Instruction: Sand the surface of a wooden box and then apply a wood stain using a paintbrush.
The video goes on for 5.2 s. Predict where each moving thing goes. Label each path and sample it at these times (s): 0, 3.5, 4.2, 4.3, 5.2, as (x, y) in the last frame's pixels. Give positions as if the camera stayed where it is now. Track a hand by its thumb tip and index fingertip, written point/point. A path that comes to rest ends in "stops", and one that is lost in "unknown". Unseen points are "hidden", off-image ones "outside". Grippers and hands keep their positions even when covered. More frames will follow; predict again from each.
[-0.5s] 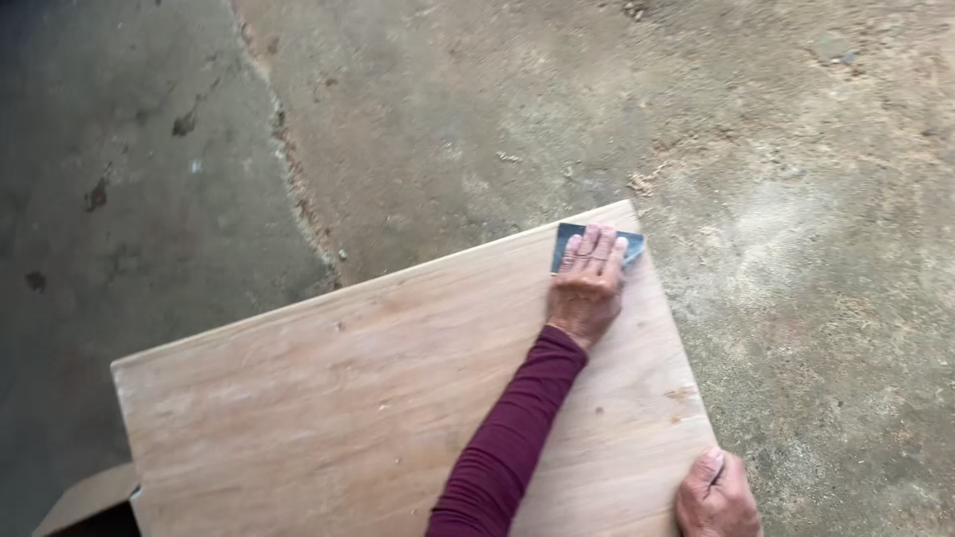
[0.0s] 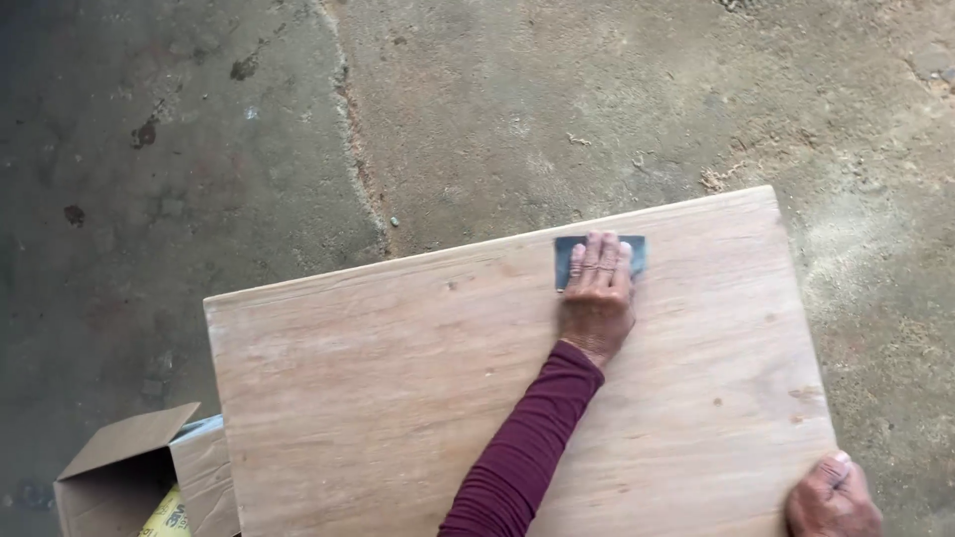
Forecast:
dark gray sandpaper piece: (600, 261) (445, 504) (178, 474) (188, 507) (243, 523)
left hand: (624, 277)/(622, 243) (445, 492)/(420, 467) (140, 489)/(185, 482) (142, 511)/(171, 480) (256, 506)/(219, 484)

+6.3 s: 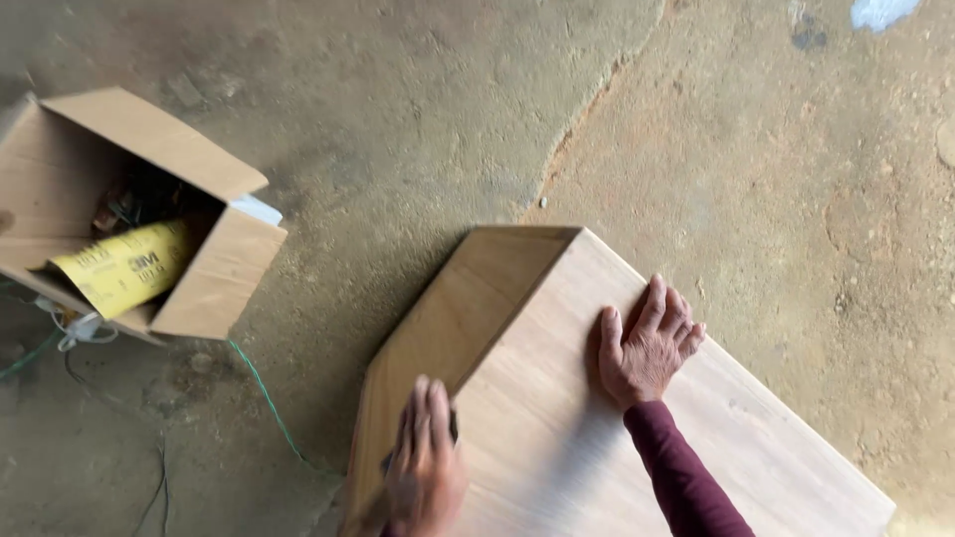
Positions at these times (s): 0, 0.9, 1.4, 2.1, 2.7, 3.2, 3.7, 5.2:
dark gray sandpaper piece: (422, 440) (507, 331) (473, 366) (548, 274) (571, 257) (522, 312) (477, 357) (410, 429)
left hand: (459, 418)/(445, 377) (524, 325)/(528, 286) (497, 354)/(504, 322) (574, 280)/(569, 244) (586, 257)/(585, 224) (537, 308)/(542, 269) (496, 362)/(501, 323) (436, 417)/(426, 392)
right hand: (608, 311)/(661, 280) (610, 302)/(663, 272) (607, 304)/(660, 274) (605, 301)/(660, 271) (612, 302)/(667, 272) (612, 297)/(668, 267) (615, 291)/(671, 261) (618, 303)/(674, 275)

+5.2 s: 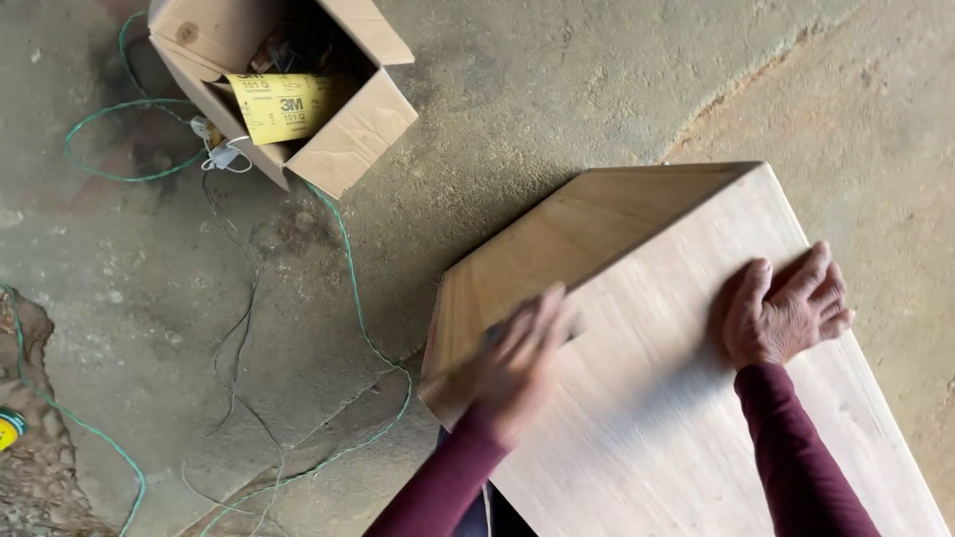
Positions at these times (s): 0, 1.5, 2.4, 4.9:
dark gray sandpaper piece: (533, 331) (537, 324) (558, 303) (721, 421)
left hand: (559, 326)/(558, 297) (569, 333)/(571, 301) (585, 296)/(601, 257) (726, 427)/(763, 406)
right hand: (757, 263)/(827, 246) (743, 274)/(808, 257) (740, 259)/(810, 238) unknown

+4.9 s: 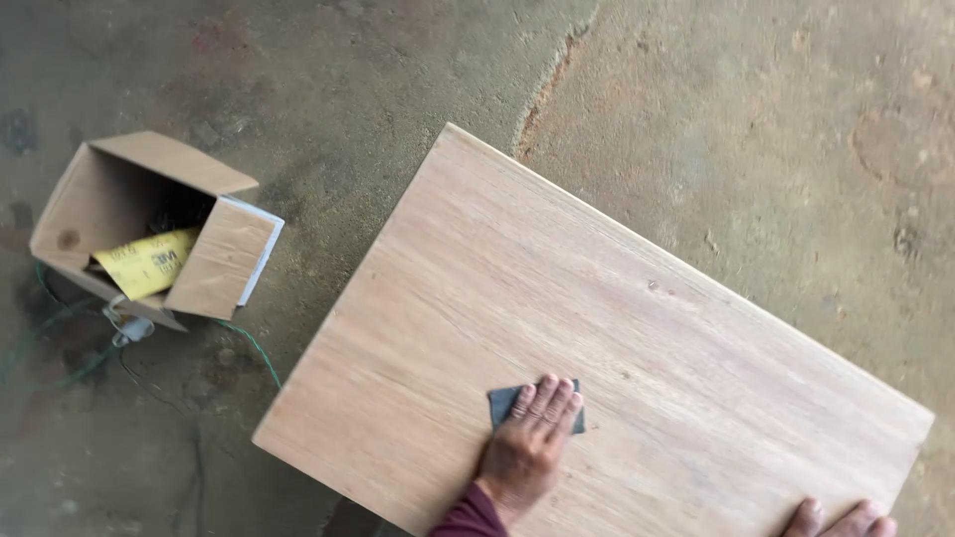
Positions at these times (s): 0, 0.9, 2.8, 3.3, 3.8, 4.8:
dark gray sandpaper piece: (536, 407) (362, 309) (354, 459) (357, 375) (390, 389) (530, 497)
left hand: (546, 411)/(565, 377) (413, 305)/(394, 277) (403, 452)/(382, 427) (407, 375)/(393, 350) (429, 391)/(421, 366) (529, 483)/(541, 455)

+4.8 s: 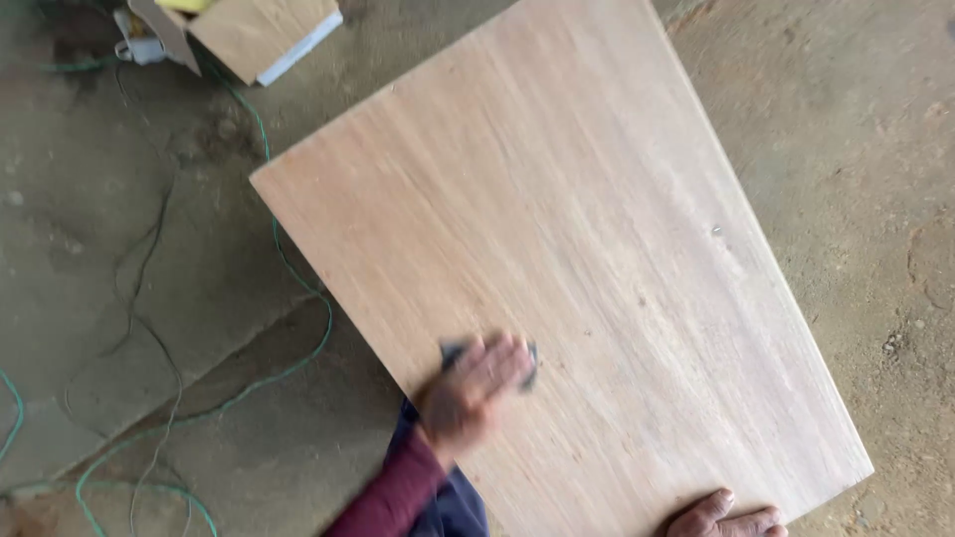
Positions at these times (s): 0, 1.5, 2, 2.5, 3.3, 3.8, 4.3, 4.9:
dark gray sandpaper piece: (488, 364) (427, 209) (346, 128) (402, 141) (534, 339) (683, 392) (519, 275) (512, 328)
left hand: (491, 354)/(518, 328) (473, 240)/(468, 191) (397, 148)/(387, 105) (442, 165)/(446, 127) (500, 297)/(539, 295) (496, 308)/(499, 284) (386, 237)/(331, 200) (371, 227)/(319, 186)

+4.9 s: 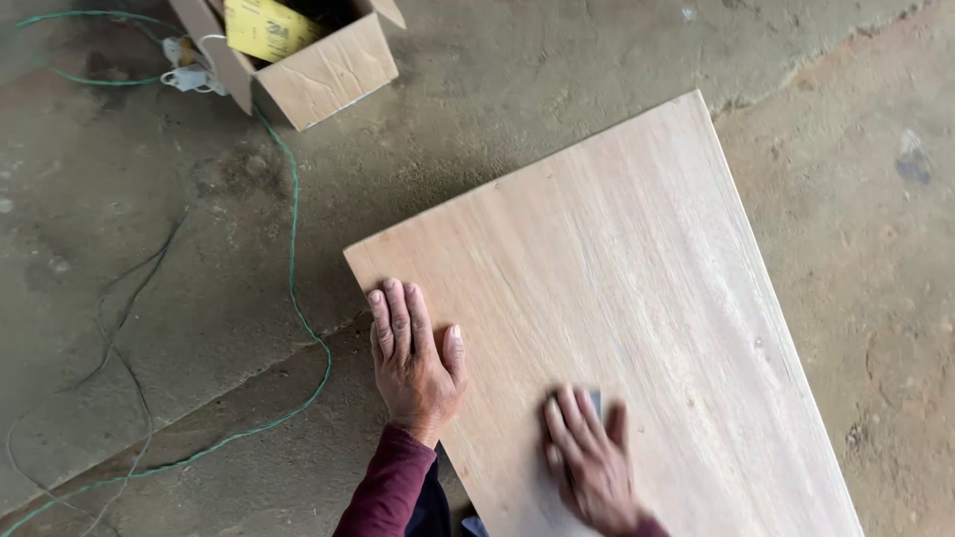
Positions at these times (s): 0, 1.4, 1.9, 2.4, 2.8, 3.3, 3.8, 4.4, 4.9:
dark gray sandpaper piece: (577, 425) (595, 219) (583, 221) (657, 404) (592, 196) (612, 166) (679, 289) (714, 309) (724, 287)
left hand: (455, 326)/(408, 285) (492, 264)/(444, 218) (490, 262)/(442, 214) (493, 252)/(437, 209) (503, 252)/(450, 209) (504, 246)/(450, 204) (506, 248)/(455, 204) stops
right hand: (548, 434)/(549, 388) (569, 247)/(564, 202) (557, 244)/(552, 198) (634, 422)/(626, 378) (571, 233)/(564, 189) (589, 202)/(586, 159) (652, 308)/(647, 265) (687, 322)/(685, 281) (712, 277)/(706, 240)

